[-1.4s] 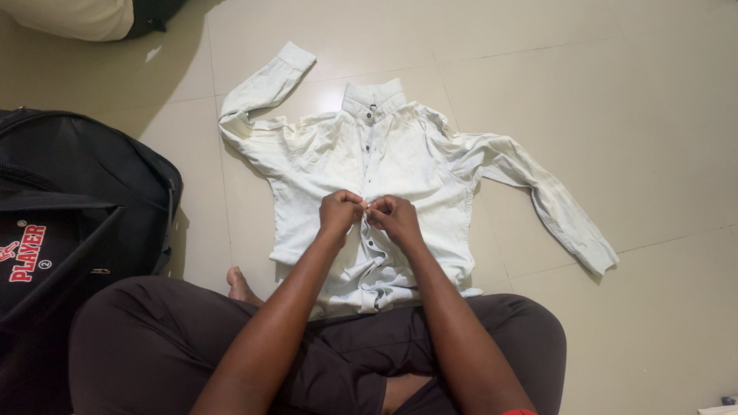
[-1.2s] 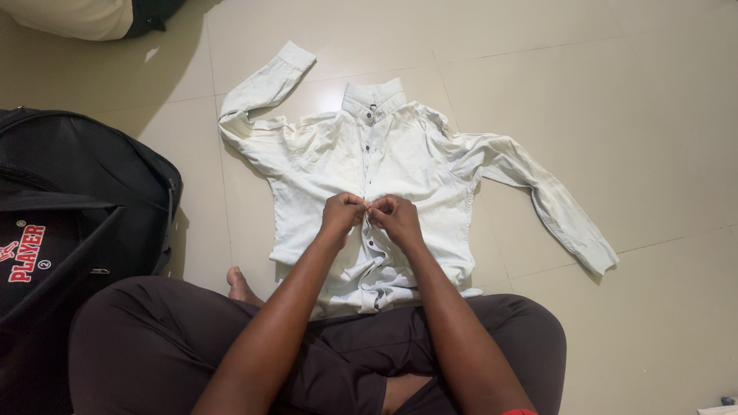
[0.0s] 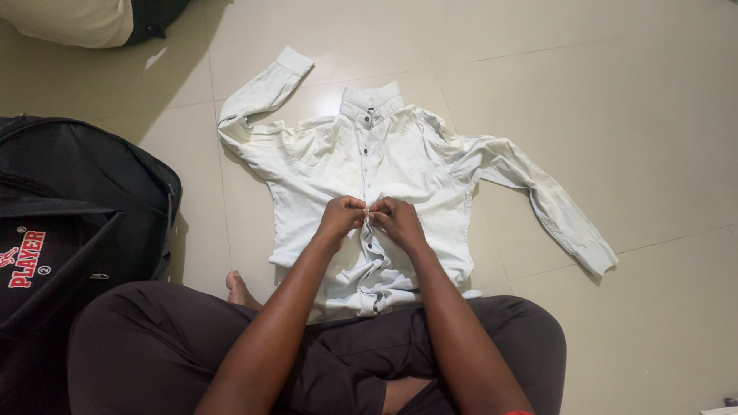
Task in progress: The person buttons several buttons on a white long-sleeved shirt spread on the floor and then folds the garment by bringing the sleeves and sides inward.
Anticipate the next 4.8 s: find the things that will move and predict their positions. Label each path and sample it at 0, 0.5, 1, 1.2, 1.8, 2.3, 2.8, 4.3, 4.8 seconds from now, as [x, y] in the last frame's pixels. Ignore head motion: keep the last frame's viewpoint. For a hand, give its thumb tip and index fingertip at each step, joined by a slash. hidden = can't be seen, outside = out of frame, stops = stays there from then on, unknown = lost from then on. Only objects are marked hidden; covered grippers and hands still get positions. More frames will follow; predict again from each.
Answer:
white long-sleeved shirt: [368, 189] [375, 193] [368, 207] [367, 213] [371, 227] [369, 223] stops
left hand: [365, 212]/[363, 207] [370, 217]/[366, 212] [367, 246]/[339, 210] [375, 253]/[343, 209] [354, 222]/[348, 216] [364, 224]/[363, 219] [366, 226]/[363, 222] [366, 219]/[358, 208] [368, 222]/[360, 209]
right hand: [372, 215]/[373, 213] [384, 218]/[388, 208] [399, 248]/[430, 197] [392, 241]/[412, 192] [388, 223]/[395, 218] [366, 231]/[378, 218] [384, 219]/[379, 212] [381, 221]/[378, 217] [371, 216]/[376, 216]

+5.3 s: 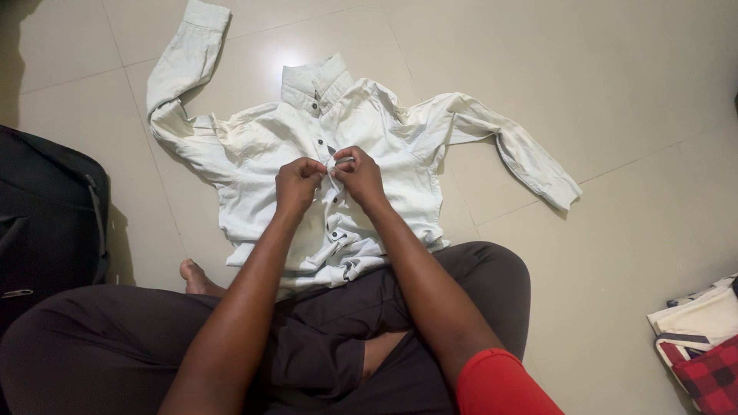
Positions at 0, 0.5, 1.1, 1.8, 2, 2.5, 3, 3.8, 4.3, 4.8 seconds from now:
right hand: [333, 174]/[337, 158] [332, 181]/[338, 171] [330, 173]/[331, 170] [331, 170]/[332, 172] [332, 171]/[333, 174] [332, 170]/[333, 173] [334, 169]/[332, 171] [328, 173]/[331, 169] stops

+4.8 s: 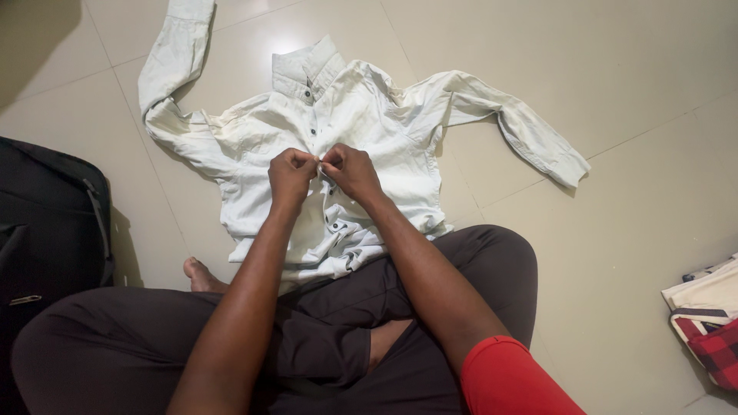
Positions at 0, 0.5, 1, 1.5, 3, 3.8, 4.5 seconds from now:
white long-sleeved shirt: [321, 163] [321, 161] [327, 168] [327, 202] [325, 196] [326, 191] [330, 195]
left hand: [316, 158]/[314, 160] [318, 161]/[314, 158] [322, 173]/[307, 156] [334, 218]/[293, 175] [313, 177]/[305, 172] [318, 159]/[313, 156] [318, 159]/[317, 165]
right hand: [324, 166]/[328, 160] [328, 162]/[327, 158] [360, 147]/[374, 125] [359, 184]/[369, 153] [331, 166]/[334, 156] [327, 154]/[324, 156] [324, 172]/[330, 169]

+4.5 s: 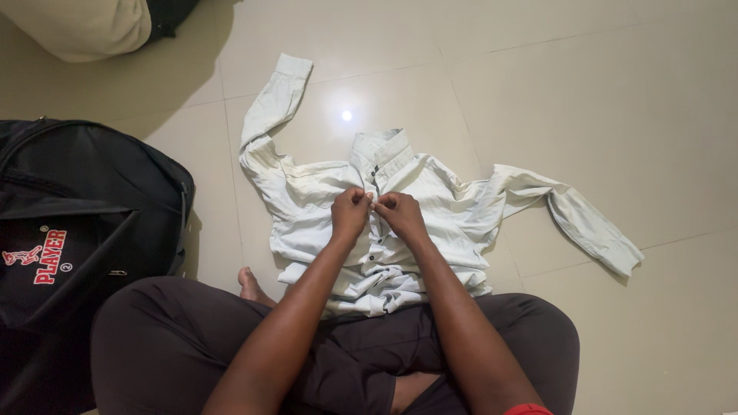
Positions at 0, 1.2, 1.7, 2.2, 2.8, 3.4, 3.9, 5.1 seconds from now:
right hand: [374, 206]/[379, 204] [377, 202]/[382, 190] [377, 202]/[380, 204] [375, 197]/[376, 198] stops

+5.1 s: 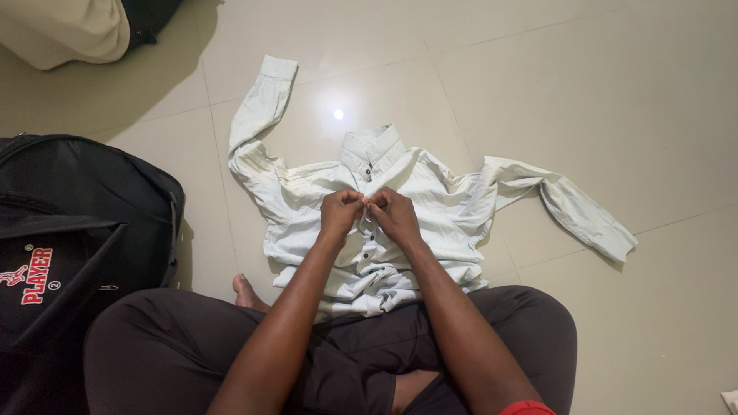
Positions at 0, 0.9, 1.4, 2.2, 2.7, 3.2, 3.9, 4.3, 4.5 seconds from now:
white long-sleeved shirt: [372, 229] [372, 231] [364, 222] [351, 207] [334, 162] [343, 192] [340, 245] [264, 323] [350, 255]
left hand: [365, 199]/[364, 199] [365, 205]/[363, 199] [350, 207]/[363, 185] [344, 170]/[328, 148] [316, 127]/[296, 110] [288, 220]/[267, 183] [202, 255]/[181, 226] [141, 213]/[146, 211] [190, 152]/[179, 147]
right hand: [369, 205]/[373, 204] [371, 207]/[372, 200] [387, 195]/[390, 184] [404, 264]/[429, 217] [396, 213]/[384, 193] [381, 271]/[393, 225] [414, 298]/[412, 271] outside/[322, 384] [481, 213]/[462, 203]

